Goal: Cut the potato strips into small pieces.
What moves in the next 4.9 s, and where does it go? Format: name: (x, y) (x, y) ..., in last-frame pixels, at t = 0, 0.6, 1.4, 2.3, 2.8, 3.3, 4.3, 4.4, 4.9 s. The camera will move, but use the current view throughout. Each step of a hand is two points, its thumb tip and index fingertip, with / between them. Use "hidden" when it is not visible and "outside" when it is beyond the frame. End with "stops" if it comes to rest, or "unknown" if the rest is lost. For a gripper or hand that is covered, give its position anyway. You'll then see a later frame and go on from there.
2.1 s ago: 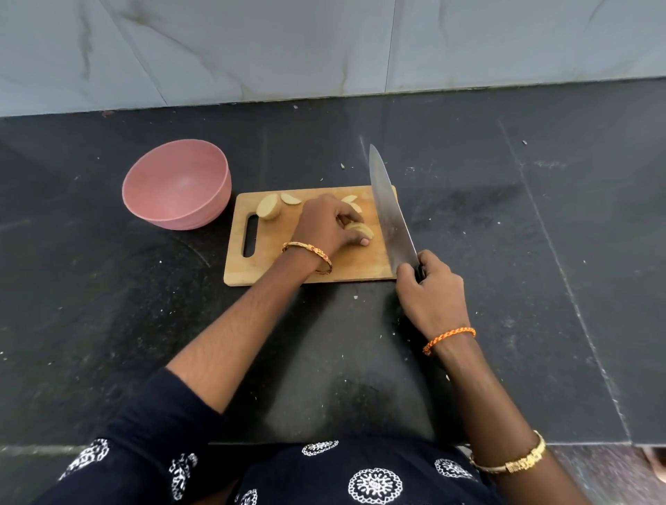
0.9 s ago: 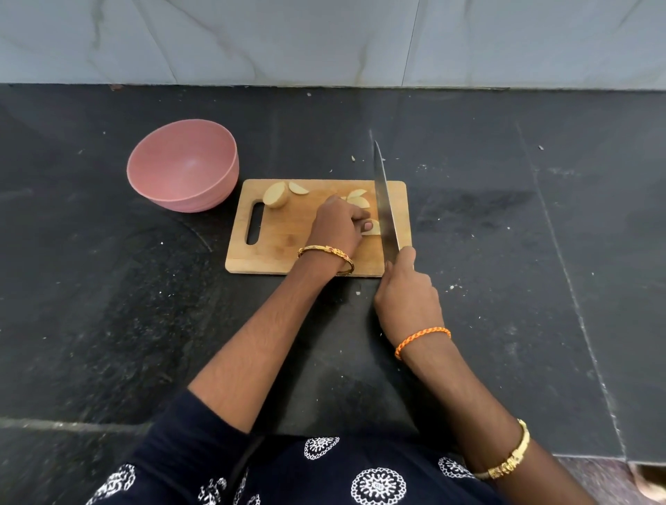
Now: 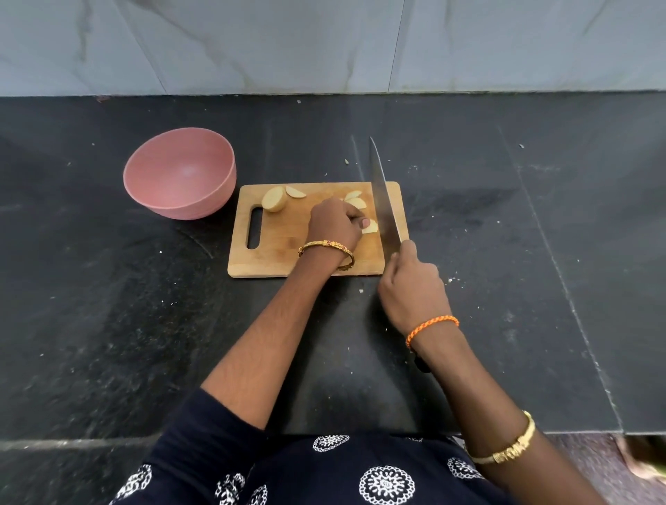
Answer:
large kitchen knife: (385, 208) (374, 213) (380, 219) (378, 237) (372, 225) (369, 230) (370, 225) (367, 225) (366, 231)
bunch of cut potato strips and pieces: (369, 226) (366, 226) (364, 224) (361, 225) (359, 225) stops
left hand: (364, 215)/(360, 213) (364, 216)/(362, 212) (362, 217)/(359, 214) (362, 220)/(357, 212) (355, 218)/(353, 210) (355, 218)/(353, 210) (351, 223)/(351, 211) (350, 224)/(351, 213) (344, 221)/(349, 212)
right hand: (394, 253)/(397, 261) (381, 267)/(386, 256) (388, 262)/(392, 274) (394, 275)/(396, 277) (386, 266)/(391, 275) (385, 275)/(389, 274) (385, 266)/(390, 274) stops

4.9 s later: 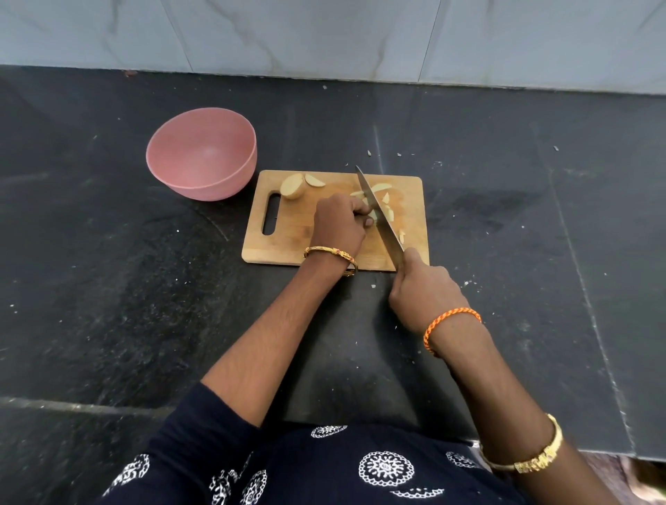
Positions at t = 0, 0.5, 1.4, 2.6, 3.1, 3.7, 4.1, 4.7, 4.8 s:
large kitchen knife: (384, 226) (390, 229) (398, 238) (382, 232) (373, 225) (377, 236) (420, 216) (404, 225) (402, 226)
bunch of cut potato strips and pieces: (374, 216) (375, 219) (370, 215) (385, 204) stops
left hand: (361, 214)/(367, 204) (365, 216)/(365, 207) (364, 218)/(362, 207) (348, 192)/(342, 188) (343, 198)/(343, 194) (346, 195)/(343, 197) (374, 182)/(369, 175) stops
right hand: (399, 266)/(402, 268) (408, 266)/(411, 280) (423, 271)/(418, 288) (403, 261)/(401, 269) (398, 253)/(400, 271) (400, 264)/(401, 276) (438, 254)/(437, 276) (421, 259)/(418, 269) (413, 266)/(414, 268)

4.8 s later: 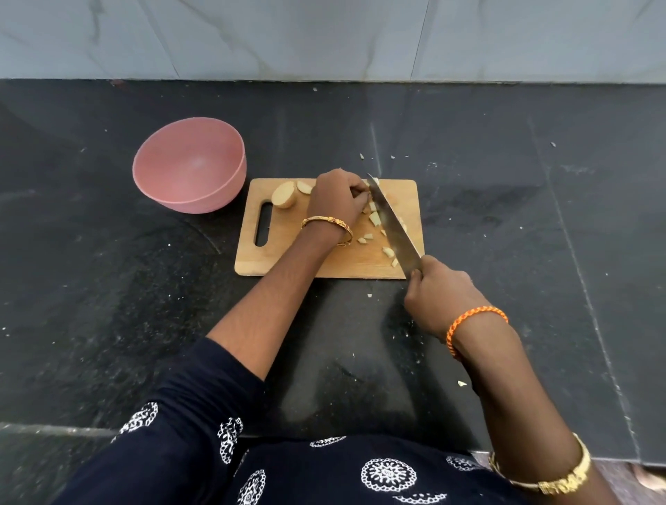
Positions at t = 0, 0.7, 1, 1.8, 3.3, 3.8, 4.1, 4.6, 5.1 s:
large kitchen knife: (396, 234) (413, 234) (406, 244) (392, 229) (393, 221) (372, 249) (360, 251) (354, 254) (351, 237)
small potato wedge: (304, 187) (304, 187) (304, 187) (304, 187) (332, 236) (339, 237) (335, 241) stops
left hand: (366, 189)/(365, 184) (360, 198)/(370, 197) (357, 196)/(373, 174) (296, 175)/(307, 157) (318, 238)/(338, 233) (338, 235)/(337, 226) (327, 239)/(335, 231) (326, 241)/(334, 231) (327, 243)/(328, 235)
right hand: (409, 275)/(411, 276) (431, 265)/(426, 282) (436, 276)/(432, 291) (418, 262)/(415, 277) (414, 259)/(411, 277) (396, 291)/(400, 312) (384, 291)/(384, 307) (377, 292)/(381, 301) (378, 278)/(381, 289)

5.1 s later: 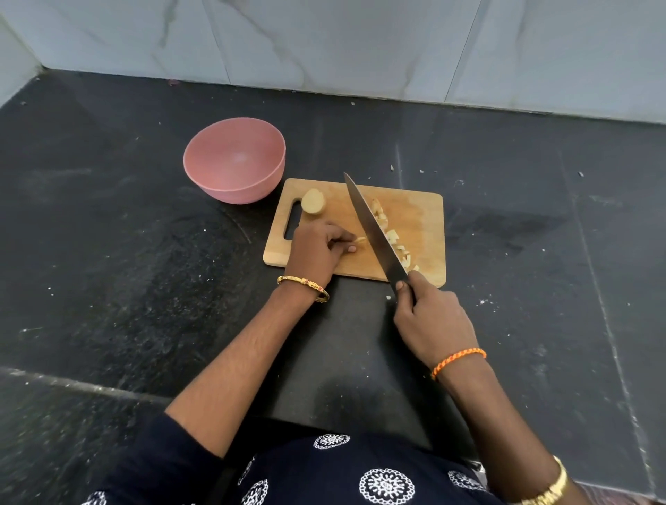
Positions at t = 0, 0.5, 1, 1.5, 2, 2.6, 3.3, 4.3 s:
large kitchen knife: (378, 238) (372, 236) (368, 242) (399, 252) (370, 230) (390, 250) (356, 236) (414, 248)
left hand: (352, 243)/(354, 236) (352, 242)/(353, 234) (351, 239)/(356, 235) (356, 236)/(360, 231) (355, 237)/(359, 232) (352, 236)/(355, 230) (349, 235)/(348, 231) (328, 213)/(317, 186)
right hand: (400, 279)/(401, 291) (391, 274)/(391, 286) (386, 279)/(389, 290) (419, 290)/(422, 310) (390, 265)/(391, 275) (408, 285)/(408, 306) (378, 282)/(381, 284) (426, 289)/(429, 298)

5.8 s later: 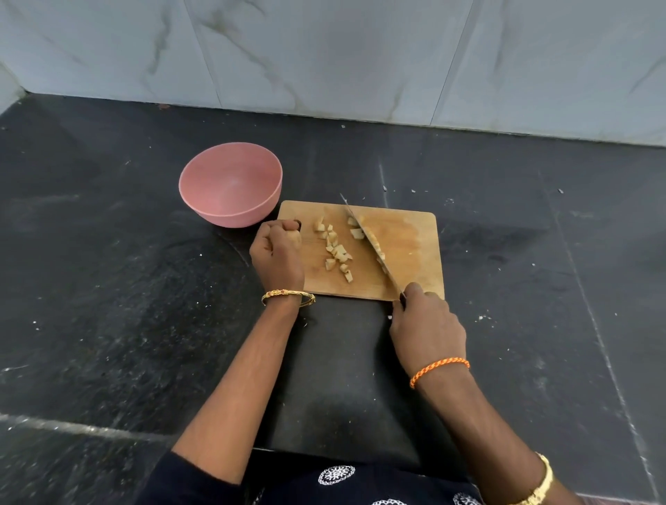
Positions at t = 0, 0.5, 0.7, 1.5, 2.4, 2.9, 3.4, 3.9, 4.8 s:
large kitchen knife: (376, 252) (363, 270) (363, 275) (386, 284) (401, 262) (361, 254) (397, 256) (360, 248) (406, 242)
bunch of cut potato strips and pieces: (339, 251) (350, 242) (347, 235) (340, 252) (335, 247) (337, 249) (338, 247) (334, 242) (342, 253)
left hand: (279, 232)/(298, 227) (387, 267)/(333, 194) (375, 252)/(327, 175) (347, 221)/(341, 222) (295, 232)/(298, 219) (322, 245)/(300, 229) (363, 264)/(313, 217) (337, 237)/(303, 209) (342, 231)/(348, 219)
right hand: (402, 293)/(407, 297) (375, 303)/(386, 304) (381, 310)/(391, 308) (432, 335)/(435, 339) (422, 295)/(412, 315) (377, 290)/(372, 308) (410, 301)/(398, 308) (384, 277)/(367, 286) (423, 279)/(418, 286)

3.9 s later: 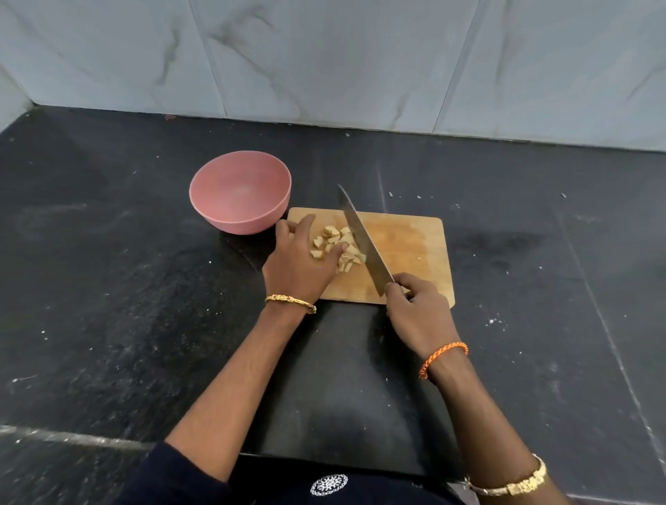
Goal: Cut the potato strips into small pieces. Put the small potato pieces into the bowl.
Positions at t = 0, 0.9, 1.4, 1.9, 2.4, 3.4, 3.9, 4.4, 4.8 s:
large kitchen knife: (370, 252) (416, 246) (447, 253) (434, 255) (424, 243) (419, 248) (447, 259) (424, 246) (420, 265)
left hand: (347, 242)/(313, 215) (351, 236)/(357, 225) (411, 270)/(401, 225) (408, 265)/(400, 236) (399, 261)/(396, 239) (397, 264)/(398, 241) (402, 268)/(399, 242) stops
right hand: (395, 281)/(379, 290) (433, 283)/(429, 289) (459, 291)/(453, 296) (451, 285)/(455, 316) (441, 265)/(429, 286) (432, 275)/(431, 287) (459, 288)/(459, 314) (436, 275)/(431, 297) (433, 297)/(433, 317)

